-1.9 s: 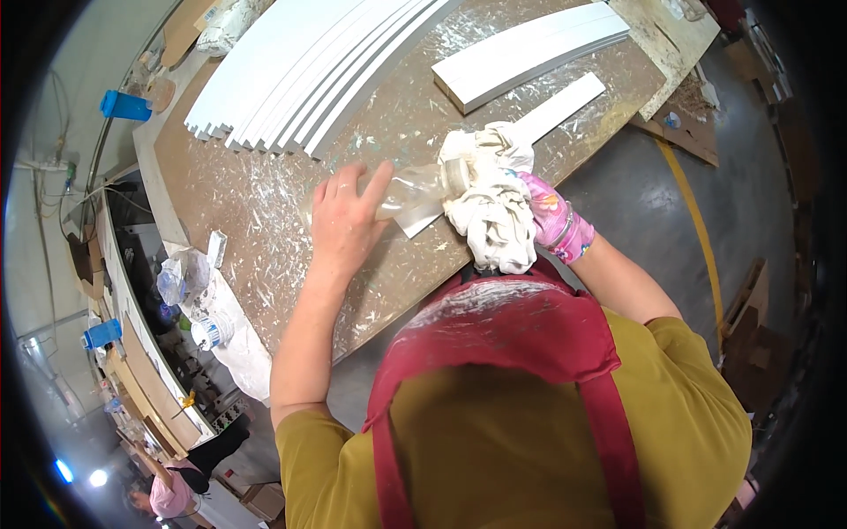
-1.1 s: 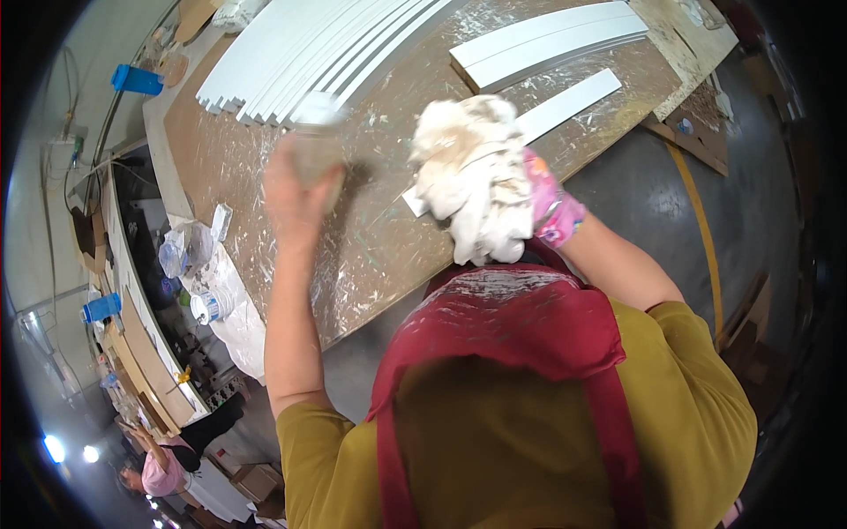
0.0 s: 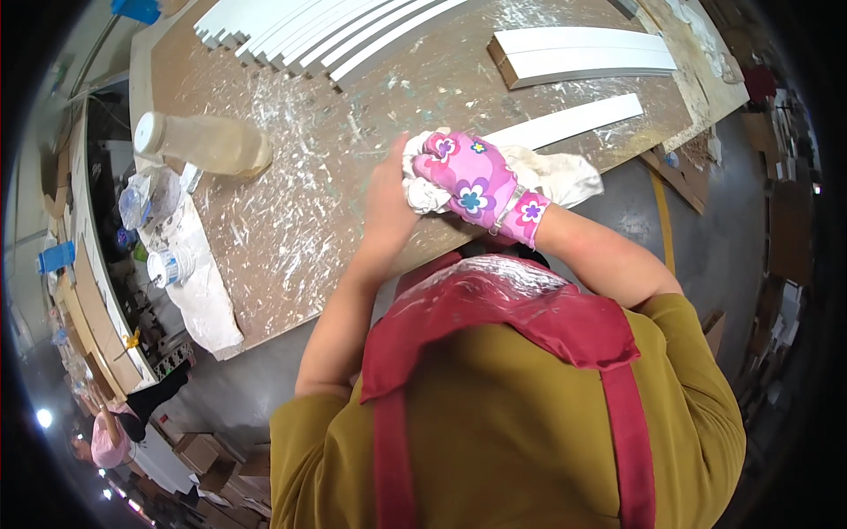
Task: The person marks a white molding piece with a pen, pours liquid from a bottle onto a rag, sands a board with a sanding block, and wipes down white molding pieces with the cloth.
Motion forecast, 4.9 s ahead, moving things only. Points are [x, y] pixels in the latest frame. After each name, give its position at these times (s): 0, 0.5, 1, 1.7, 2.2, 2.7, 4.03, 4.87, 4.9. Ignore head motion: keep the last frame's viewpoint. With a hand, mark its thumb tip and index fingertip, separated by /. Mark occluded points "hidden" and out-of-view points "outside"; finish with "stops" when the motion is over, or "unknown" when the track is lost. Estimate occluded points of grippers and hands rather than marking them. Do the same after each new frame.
white cloth rag: [510, 172] [527, 142] [619, 113] [580, 150] [597, 119] [624, 135] [625, 146] [572, 149] [560, 148]
white molding strip: [536, 132] [528, 139] [578, 121] [601, 126] [603, 119] [605, 116] [637, 86] outside outside
left hand: [439, 188]/[403, 132] [423, 198]/[400, 150] [420, 200]/[402, 152] [495, 157]/[498, 121] [490, 165]/[490, 127] [488, 164]/[486, 127] [494, 137]/[483, 98] [458, 30]/[443, 3] [463, 30]/[449, 3]
right hand: [435, 182]/[422, 165] [528, 145]/[520, 128] [627, 110]/[624, 102] [615, 125]/[605, 107] [629, 105]/[627, 96] [633, 127]/[641, 107] [657, 128]/[659, 117] [599, 138]/[584, 85] [615, 132]/[596, 83]

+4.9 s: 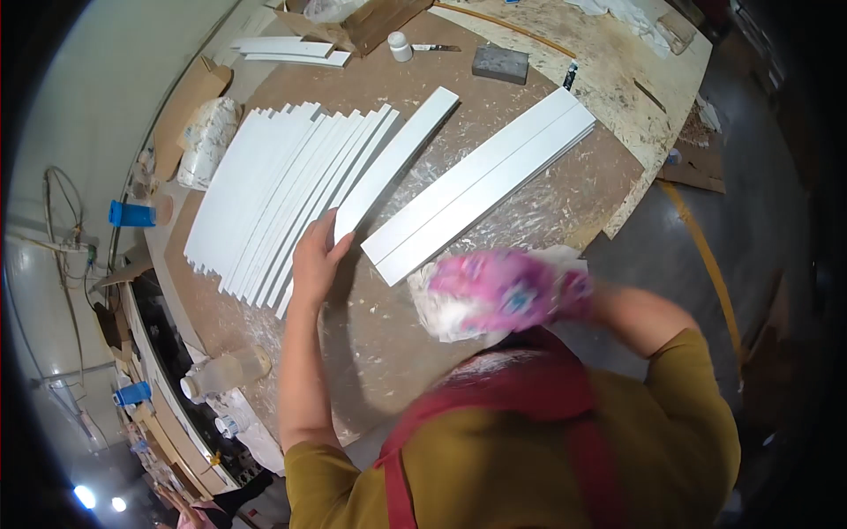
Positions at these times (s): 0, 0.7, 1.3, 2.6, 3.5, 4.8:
gray sanding block: [500, 63] [441, 112] [445, 89] [461, 61] [445, 57] [491, 49]
white molding strip: [372, 184] [380, 203] [383, 199] [389, 186] [401, 188] [340, 197]
left hand: [349, 237]/[331, 212] [363, 249]/[357, 218] [367, 252]/[360, 224] [367, 242]/[362, 215] [371, 243]/[367, 214] [405, 280]/[351, 225]
right hand: [472, 320]/[438, 280] [458, 127]/[430, 100] [465, 103]/[433, 87] [460, 79]/[452, 56] [446, 76]/[449, 48] [472, 312]/[452, 283]

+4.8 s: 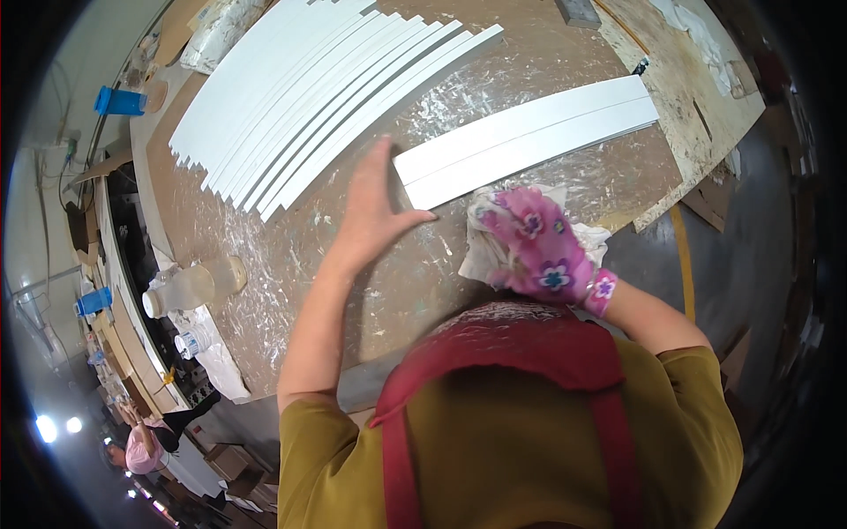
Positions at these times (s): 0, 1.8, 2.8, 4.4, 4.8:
white cloth rag: [510, 241] [586, 140] [592, 133] [664, 170] [669, 199]
white molding strip: [532, 145] [532, 145] [532, 145] [538, 168] [529, 214]
left hand: [427, 211]/[383, 135] [442, 207]/[417, 150] [443, 212]/[408, 148] [419, 237]/[419, 221] [415, 284]/[419, 269]
right hand: [492, 264]/[480, 228] [592, 162]/[573, 117] [553, 148]/[539, 118] [690, 160]/[687, 146] [695, 194]/[694, 174]

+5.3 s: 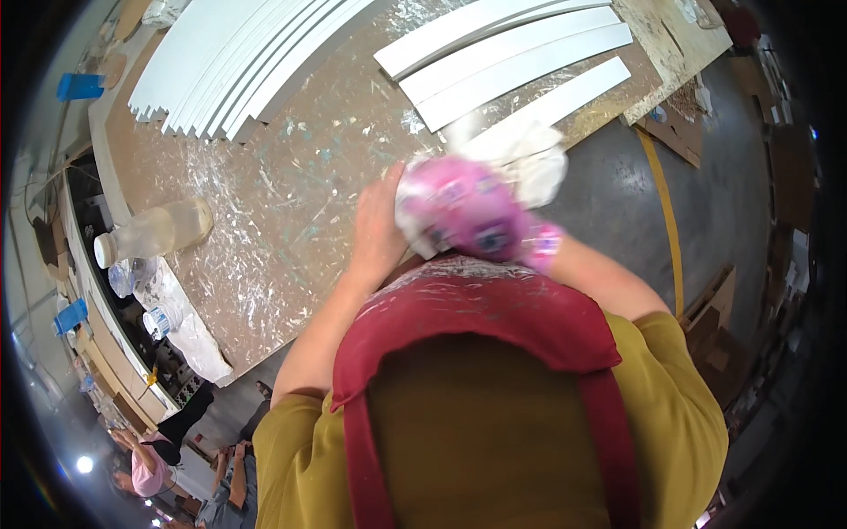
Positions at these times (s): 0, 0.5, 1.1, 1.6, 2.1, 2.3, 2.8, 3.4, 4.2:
white cloth rag: [496, 172] [454, 181] [488, 163] [434, 193] [442, 188] [517, 164] [595, 138] [592, 145] [645, 96]
white molding strip: [523, 123] [527, 149] [518, 130] [508, 133] [517, 131] [491, 141] [507, 130] [326, 28] [324, 34]
white molding strip: [523, 70] [523, 70] [523, 70] [523, 70] [523, 70] [523, 70] [523, 70] [523, 70] [531, 102]
left hand: [418, 214]/[397, 162] [397, 230]/[378, 182] [398, 220]/[368, 173] [402, 217]/[368, 164] [400, 212]/[373, 161] [397, 220]/[363, 170] [435, 197]/[422, 165] [296, 86]/[287, 66] [427, 190]/[417, 150]
right hand: [440, 209]/[427, 174] [444, 209]/[436, 156] [467, 179]/[457, 148] [439, 214]/[408, 186] [418, 227]/[391, 200] [530, 156]/[523, 128] [622, 124]/[626, 108] [617, 137]/[618, 118] [601, 80]/[605, 56]

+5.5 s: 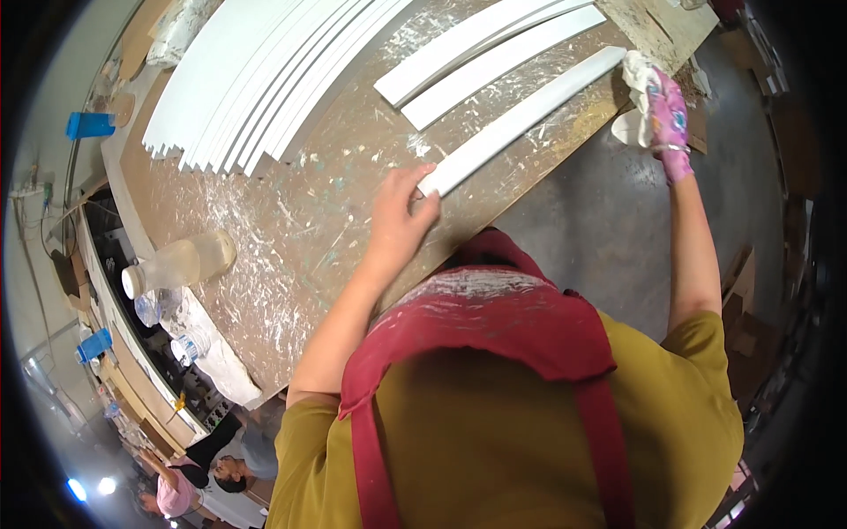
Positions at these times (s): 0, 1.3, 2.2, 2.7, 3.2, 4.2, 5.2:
clear plastic bottle with white cap: [180, 263] [180, 263] [180, 263] [180, 263] [180, 263] [180, 263] [176, 243]
white cloth rag: [637, 103] [582, 93] [588, 96] [570, 84] [501, 141] [562, 107] [476, 208]
white molding strip: [519, 118] [487, 124] [335, 61] stops
white molding strip: [463, 34] [463, 34] [481, 24] [494, 130] [565, 86] [497, 131] [503, 135]
left hand: [433, 197]/[426, 168] [425, 204]/[415, 193] [420, 88]/[402, 56] [437, 199]/[423, 164] [421, 210]/[384, 164] [416, 215]/[376, 172] [200, 233]/[168, 228]
right hand: [651, 83]/[650, 68] [595, 61]/[596, 46] [605, 64]/[604, 50] [556, 93]/[555, 67] [438, 200]/[424, 168] [556, 109]/[540, 86] [485, 198]/[459, 182]

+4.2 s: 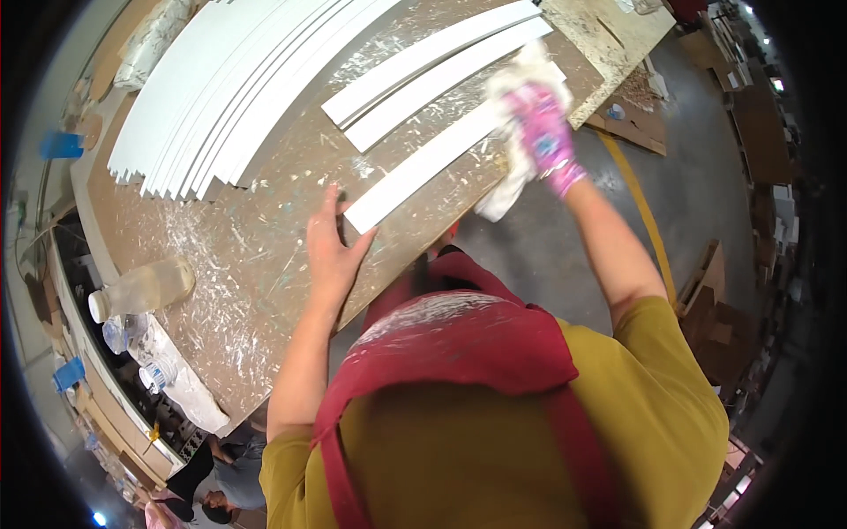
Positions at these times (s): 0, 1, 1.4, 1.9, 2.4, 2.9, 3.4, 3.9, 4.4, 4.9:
clear plastic bottle with white cap: [143, 288] [139, 256] [263, 232] [267, 233] [160, 273] stops
white cloth rag: [519, 122] [427, 222] [405, 230] [355, 260] [524, 171] [437, 162] [434, 178] [471, 157] [470, 138] [494, 122]
white molding strip: [447, 145] [448, 147] [448, 147] [448, 147] [448, 147] [427, 151] [436, 145] [423, 149] [475, 123] [439, 140]
left hand: [371, 231]/[331, 188] [164, 245]/[135, 239] [270, 227]/[298, 190] [274, 249]/[247, 204] [187, 281]/[142, 292] [384, 219]/[333, 167] [384, 217]/[328, 167] [365, 229]/[317, 180] [361, 235]/[318, 186] [362, 223]/[372, 223]
right hand: [513, 124]/[497, 101] [435, 212]/[410, 196] [382, 233]/[375, 230] [334, 277]/[317, 260] [566, 153]/[532, 138] [436, 160]/[422, 140] [373, 230]/[347, 213] [470, 145]/[454, 118] [483, 140]/[468, 110] [503, 145]/[491, 108]

